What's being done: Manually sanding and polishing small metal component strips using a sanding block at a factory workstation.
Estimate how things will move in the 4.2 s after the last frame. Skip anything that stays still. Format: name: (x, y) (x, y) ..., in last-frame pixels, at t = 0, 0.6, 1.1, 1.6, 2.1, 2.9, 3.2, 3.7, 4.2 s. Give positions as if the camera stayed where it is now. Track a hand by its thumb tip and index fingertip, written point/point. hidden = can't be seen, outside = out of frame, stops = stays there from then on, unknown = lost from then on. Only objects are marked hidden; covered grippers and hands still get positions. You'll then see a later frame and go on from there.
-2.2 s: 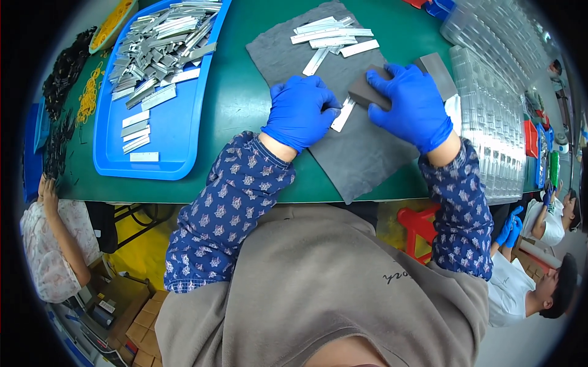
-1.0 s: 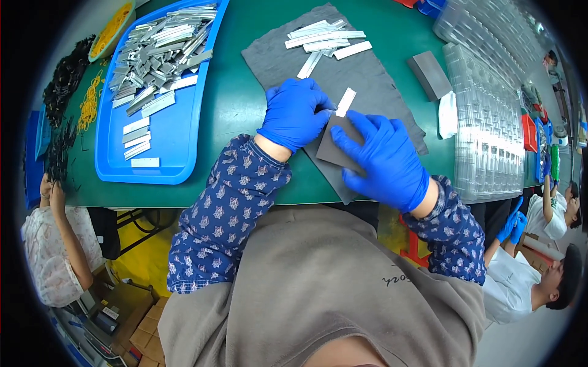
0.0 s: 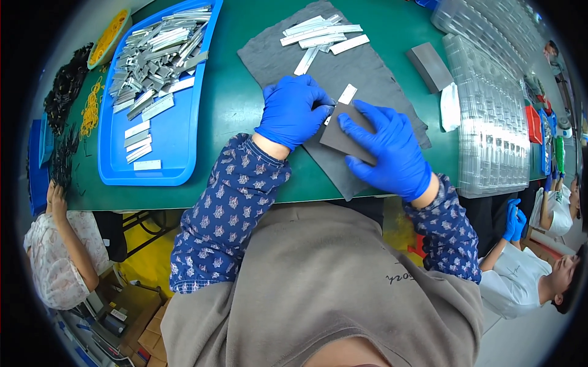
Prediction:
dark gray sanding block: (351, 134) (407, 85) (407, 86) (409, 86) (372, 105) (360, 110) (391, 91) (383, 93) (382, 99)
silver metal strip: hidden (340, 108) (342, 114) (345, 109) (344, 110) (340, 114) (347, 108) (345, 108) (350, 115)
right hand: (357, 154)/(345, 116) (402, 98)/(414, 71) (402, 98)/(414, 72) (404, 99)/(416, 72) (366, 124)/(370, 88) (362, 123)/(367, 85) (387, 105)/(395, 74) (376, 110)/(381, 77) (380, 115)/(382, 79)

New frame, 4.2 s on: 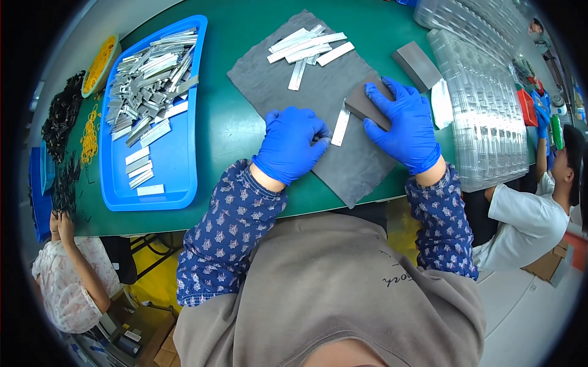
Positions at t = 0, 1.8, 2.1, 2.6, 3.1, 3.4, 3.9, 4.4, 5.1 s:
dark gray sanding block: (371, 105) (348, 140) (383, 117) (391, 116) (372, 120) (379, 124) (386, 122) (375, 121) (369, 126)
silver metal strip: (342, 124) (346, 115) (341, 122) (344, 121) (346, 112) (353, 111) stops
left hand: (327, 143)/(323, 141) (341, 103)/(333, 101) (341, 105)/(333, 99) (327, 146)/(340, 99) (333, 132)/(330, 118) (339, 128)/(334, 119) (339, 125)/(341, 116) stops
right hand: (371, 120)/(369, 85) (356, 156)/(346, 118) (384, 140)/(379, 100) (391, 136)/(392, 100) (372, 139)/(370, 103) (378, 143)/(380, 107) (382, 137)/(389, 104) (372, 138)/(377, 103) (366, 143)/(374, 109)

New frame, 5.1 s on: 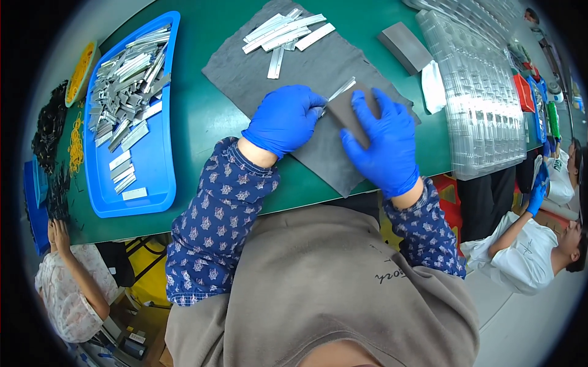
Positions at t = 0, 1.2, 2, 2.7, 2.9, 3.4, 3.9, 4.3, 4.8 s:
dark gray sanding block: (354, 112) (350, 98) (340, 91) (388, 55) (387, 56) (388, 57) (380, 61) (353, 62) (367, 61)
silver metal strip: (339, 93) (332, 108) (327, 111) (343, 110) (361, 99) (360, 96) (329, 86) stops
left hand: (319, 111)/(323, 106) (326, 121)/(315, 117) (323, 120)/(312, 117) (342, 94)/(360, 84) (330, 107)/(335, 87) (341, 106)/(338, 98) (317, 107)/(305, 108) stops
right hand: (351, 130)/(358, 93) (348, 115)/(355, 74) (338, 108)/(344, 69) (380, 66)/(399, 40) (379, 67)/(398, 40) (382, 66)/(398, 41) (373, 73)/(388, 43) (344, 86)/(346, 49) (360, 74)/(370, 44)

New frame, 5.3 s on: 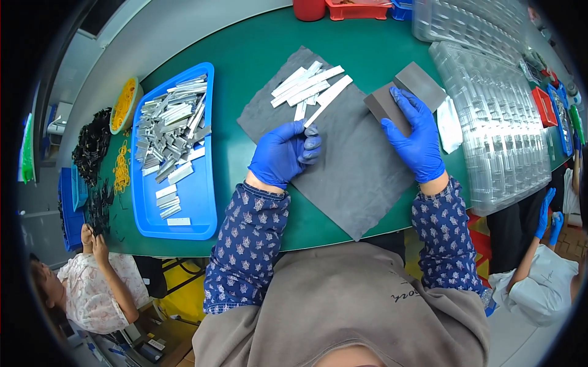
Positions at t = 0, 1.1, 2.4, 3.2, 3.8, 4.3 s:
dark gray sanding block: (389, 109) (383, 109) (396, 107) (360, 123) (358, 120) (386, 102)
silver metal strip: (320, 110) (301, 106) stops
silver metal strip: (166, 199) (169, 197) (351, 156) (341, 152) (341, 152) (345, 147)
left hand: (299, 121)/(311, 133) (177, 201)/(168, 195) (342, 164)/(334, 156) (334, 167)/(325, 167) (335, 166)/(325, 168) (330, 162)/(328, 155)
right hand: (385, 122)/(394, 92) (381, 121)/(388, 91) (392, 114)/(408, 82) (355, 149)/(352, 112) (355, 143)/(355, 107) (384, 116)/(395, 86)

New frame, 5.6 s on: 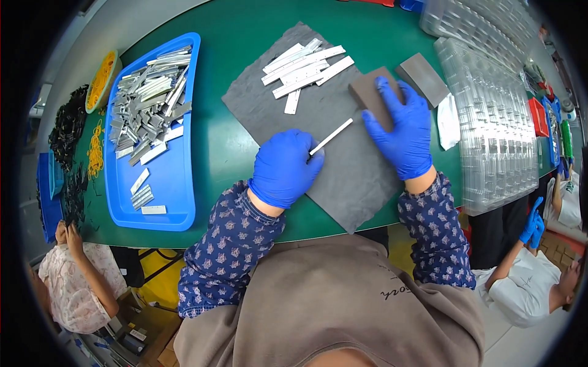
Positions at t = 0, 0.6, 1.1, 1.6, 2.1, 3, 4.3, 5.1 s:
dark gray sanding block: (377, 95) (375, 96) (377, 98) (364, 125) (344, 151) (370, 136) (366, 134) (379, 117)
silver metal strip: (331, 137) (332, 136) (332, 135) (332, 137) (334, 130) (349, 123) (352, 120) (352, 127)
left hand: (320, 152)/(310, 152) (322, 155)/(310, 152) (312, 148)/(307, 142) (312, 147)/(307, 146) (312, 145)/(306, 144) (322, 139)/(316, 134) (333, 130)/(326, 128) (334, 132)/(328, 129)
right hand: (363, 119)/(373, 80) (371, 114)/(384, 80) (376, 115)/(386, 81) (364, 147)/(365, 109) (349, 169)/(347, 130) (373, 157)/(368, 119) (371, 153)/(368, 117) (381, 137)/(376, 103)

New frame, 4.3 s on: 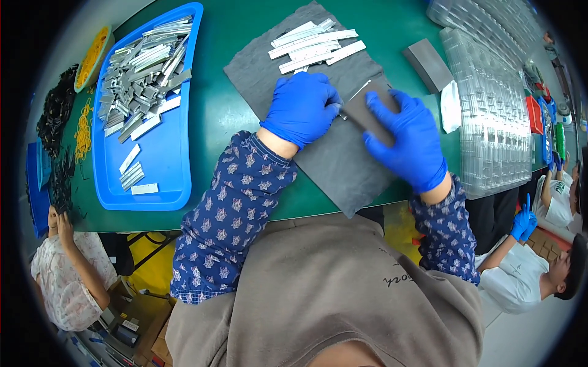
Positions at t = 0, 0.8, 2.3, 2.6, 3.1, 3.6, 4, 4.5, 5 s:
dark gray sanding block: (370, 110) (385, 94) (373, 113) (361, 123) (388, 89) (371, 105) (421, 80) (383, 95) (394, 81)
left hand: (336, 105)/(329, 103) (337, 107)/(331, 104) (342, 106)/(336, 105) (339, 106)/(335, 106) (338, 107)/(333, 103) (337, 107)/(331, 104) (337, 111)/(333, 108) (340, 110)/(340, 108) (340, 110)/(341, 109)
right hand: (375, 130)/(373, 94) (386, 114)/(382, 81) (382, 126)/(377, 90) (369, 137)/(362, 102) (390, 110)/(384, 77) (384, 112)/(377, 81) (422, 92)/(420, 65) (385, 112)/(382, 77) (394, 96)/(392, 66)

